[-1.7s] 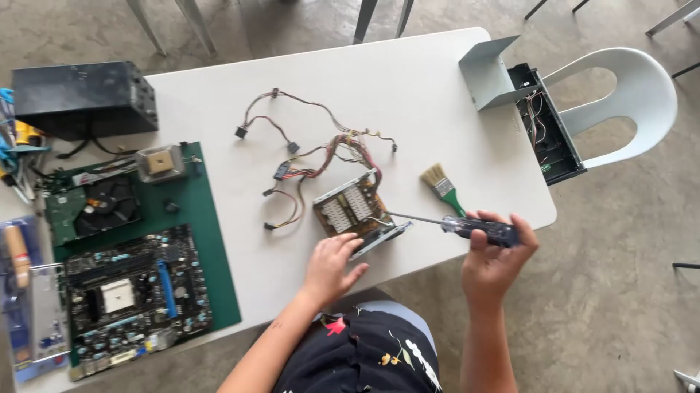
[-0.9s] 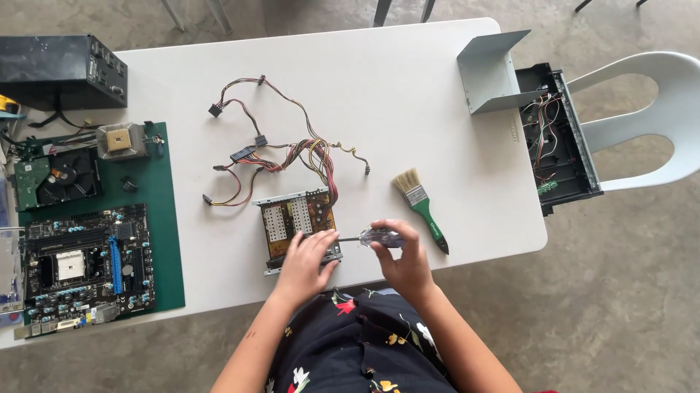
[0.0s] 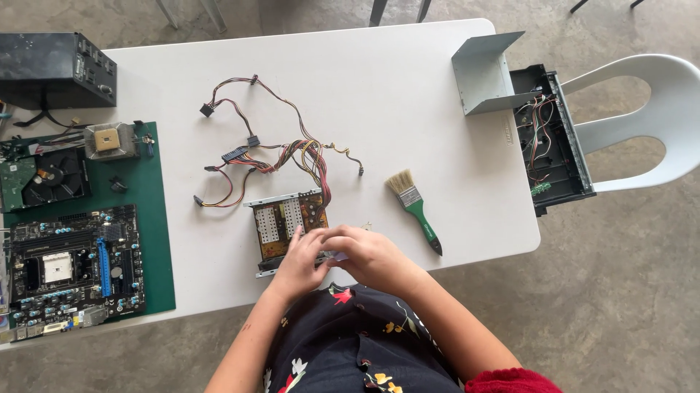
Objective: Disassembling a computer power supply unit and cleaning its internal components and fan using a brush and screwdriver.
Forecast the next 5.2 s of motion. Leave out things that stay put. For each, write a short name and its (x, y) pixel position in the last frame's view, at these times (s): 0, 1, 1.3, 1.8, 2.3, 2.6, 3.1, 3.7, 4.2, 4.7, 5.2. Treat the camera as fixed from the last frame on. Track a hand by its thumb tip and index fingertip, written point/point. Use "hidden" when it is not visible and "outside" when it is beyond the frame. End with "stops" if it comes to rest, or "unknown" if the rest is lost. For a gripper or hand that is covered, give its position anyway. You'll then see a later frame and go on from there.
clear-handled screwdriver: (337, 255) (329, 247) (326, 244) (324, 246) (329, 240) (319, 233) (319, 227) (329, 222) (336, 230) (398, 214) (435, 234)
left hand: (334, 263)/(335, 237) (338, 255)/(333, 238) (350, 251)/(342, 221) (348, 249)/(352, 239) (337, 248)/(340, 223) (344, 235)/(338, 210) (343, 230)/(327, 201) (339, 240)/(335, 207) (339, 237)/(333, 226) (324, 240)/(325, 231) (325, 236)/(332, 236)
right hand: (329, 261)/(324, 247) (345, 267)/(304, 253) (344, 244)/(319, 237) (340, 246)/(313, 246) (332, 249)/(314, 217) (317, 242)/(311, 217) (311, 249)/(311, 204) (322, 236)/(325, 192) (322, 239)/(321, 205) (379, 218)/(395, 195) (422, 228)/(438, 215)

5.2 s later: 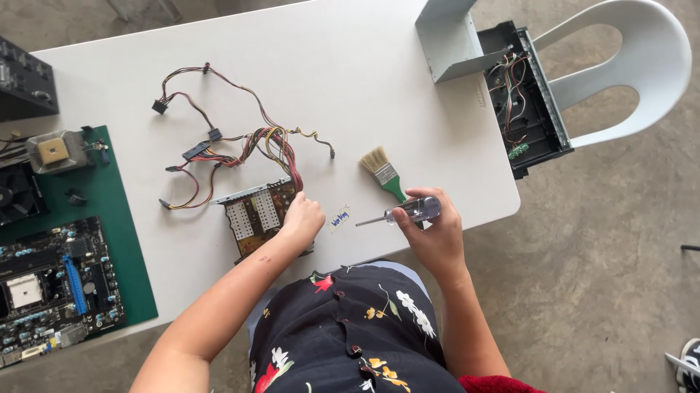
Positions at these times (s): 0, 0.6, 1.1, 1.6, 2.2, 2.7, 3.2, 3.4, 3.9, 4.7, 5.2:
clear-handled screwdriver: (407, 212) (393, 194) (297, 189) (291, 180) (287, 172) (286, 167) (275, 186) (280, 179) (277, 179) (284, 173) (285, 170)
left hand: (305, 225)/(313, 223) (285, 191)/(285, 206) (258, 210)/(264, 206) (261, 211)/(268, 207) (276, 206)/(278, 199) (290, 177)/(285, 162) (297, 184)/(289, 187) (298, 182)/(272, 181) (294, 184)/(283, 154) (297, 181)/(295, 159) (297, 184)/(287, 166)
right hand: (393, 208)/(409, 192) (392, 196)/(422, 171) (284, 200)/(291, 176) (280, 192)/(283, 168) (285, 187)/(273, 167) (276, 181)/(287, 152) (301, 179)/(269, 189) (274, 202)/(262, 155) (302, 170)/(275, 176) (291, 185)/(254, 150) (299, 169)/(270, 167)

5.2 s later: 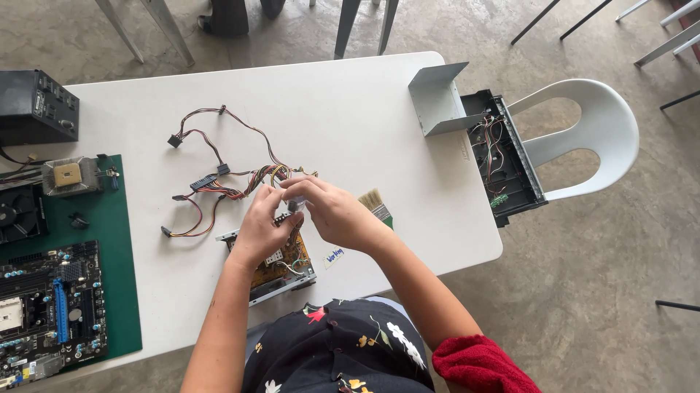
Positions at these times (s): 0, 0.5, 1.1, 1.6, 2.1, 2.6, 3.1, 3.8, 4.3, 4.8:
clear-handled screwdriver: (294, 203) (291, 203) (278, 203) (281, 203) (287, 199) (287, 198) (289, 202) (276, 214) (281, 209) (310, 197)
left hand: (302, 217)/(294, 200) (304, 216)/(300, 199) (290, 215)/(282, 205) (292, 217)/(283, 204) (291, 215)/(281, 204) (299, 216)/(286, 199) (289, 213)/(284, 205) (299, 220)/(282, 200) (291, 211)/(289, 206) (266, 241)/(269, 225)
right hand: (309, 202)/(285, 198) (292, 212)/(271, 187) (289, 206)/(286, 168) (288, 213)/(288, 168) (292, 210)/(298, 168) (295, 209)/(298, 173) (287, 213)/(277, 177) (308, 217)/(262, 186) (283, 225)/(278, 183) (305, 209)/(307, 183)

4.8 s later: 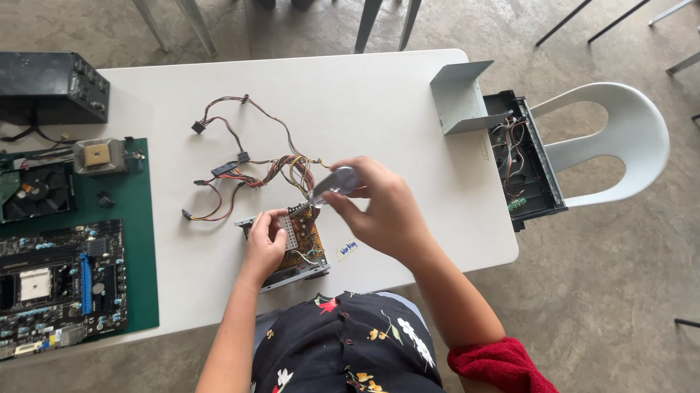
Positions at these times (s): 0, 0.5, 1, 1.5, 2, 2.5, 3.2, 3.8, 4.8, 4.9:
clear-handled screwdriver: (331, 186) (300, 199) (208, 193) (165, 228) (107, 244) (110, 269) (136, 271) stops
left hand: (282, 230)/(286, 214) (246, 223)/(257, 229) outside outside outside (42, 269)/(49, 259) (238, 262)/(235, 250) (254, 247)/(247, 249) (247, 234)/(257, 238) (247, 233)/(257, 235)
right hand: (327, 197)/(331, 171) (297, 205)/(303, 176) (196, 193)/(213, 173) (155, 230)/(176, 214) (102, 268)/(97, 248) (99, 318)/(92, 320) (340, 246)/(338, 233) (404, 251)/(417, 235) stops

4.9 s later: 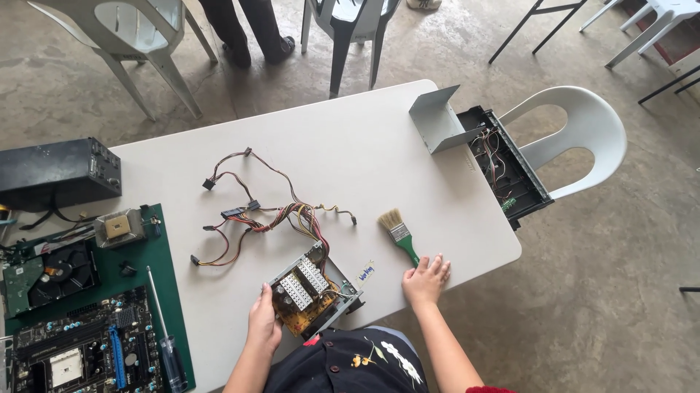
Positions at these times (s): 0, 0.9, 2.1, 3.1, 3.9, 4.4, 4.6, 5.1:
open power supply unit with cables: (310, 291) (302, 292) (306, 299) (307, 283) (314, 274) (317, 272) stops
left hand: (265, 283)/(274, 284) (252, 275)/(260, 279) (294, 308)/(282, 286) (306, 253)/(299, 255) (337, 257)/(322, 235) (330, 255)/(334, 228) (326, 257)/(327, 236) (324, 254)/(322, 241)

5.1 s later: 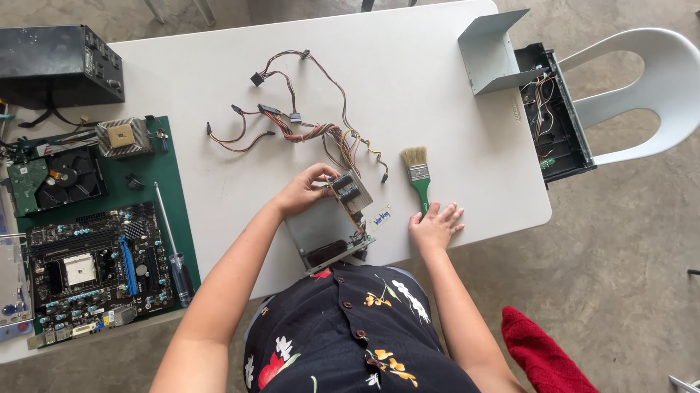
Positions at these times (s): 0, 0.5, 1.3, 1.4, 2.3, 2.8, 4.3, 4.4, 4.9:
open power supply unit with cables: (334, 213) (352, 197) (350, 193) stops
green-handled paintbrush: (420, 179) (438, 183) (331, 244) (346, 223) (345, 202) (357, 258) (381, 209) (365, 221) (356, 222)
left hand: (338, 193)/(337, 178) (336, 175)/(325, 174) (336, 181)/(326, 174) (337, 181)/(326, 174) (335, 177)/(325, 171) (340, 176)/(324, 164) stops
right hand: (419, 216)/(434, 209) (452, 209)/(462, 205) (345, 233)/(345, 221) (349, 224)/(350, 212) (322, 211)/(335, 224) (356, 260)/(360, 235) (372, 216)/(370, 208) (357, 224)/(357, 221) (349, 226)/(347, 226)

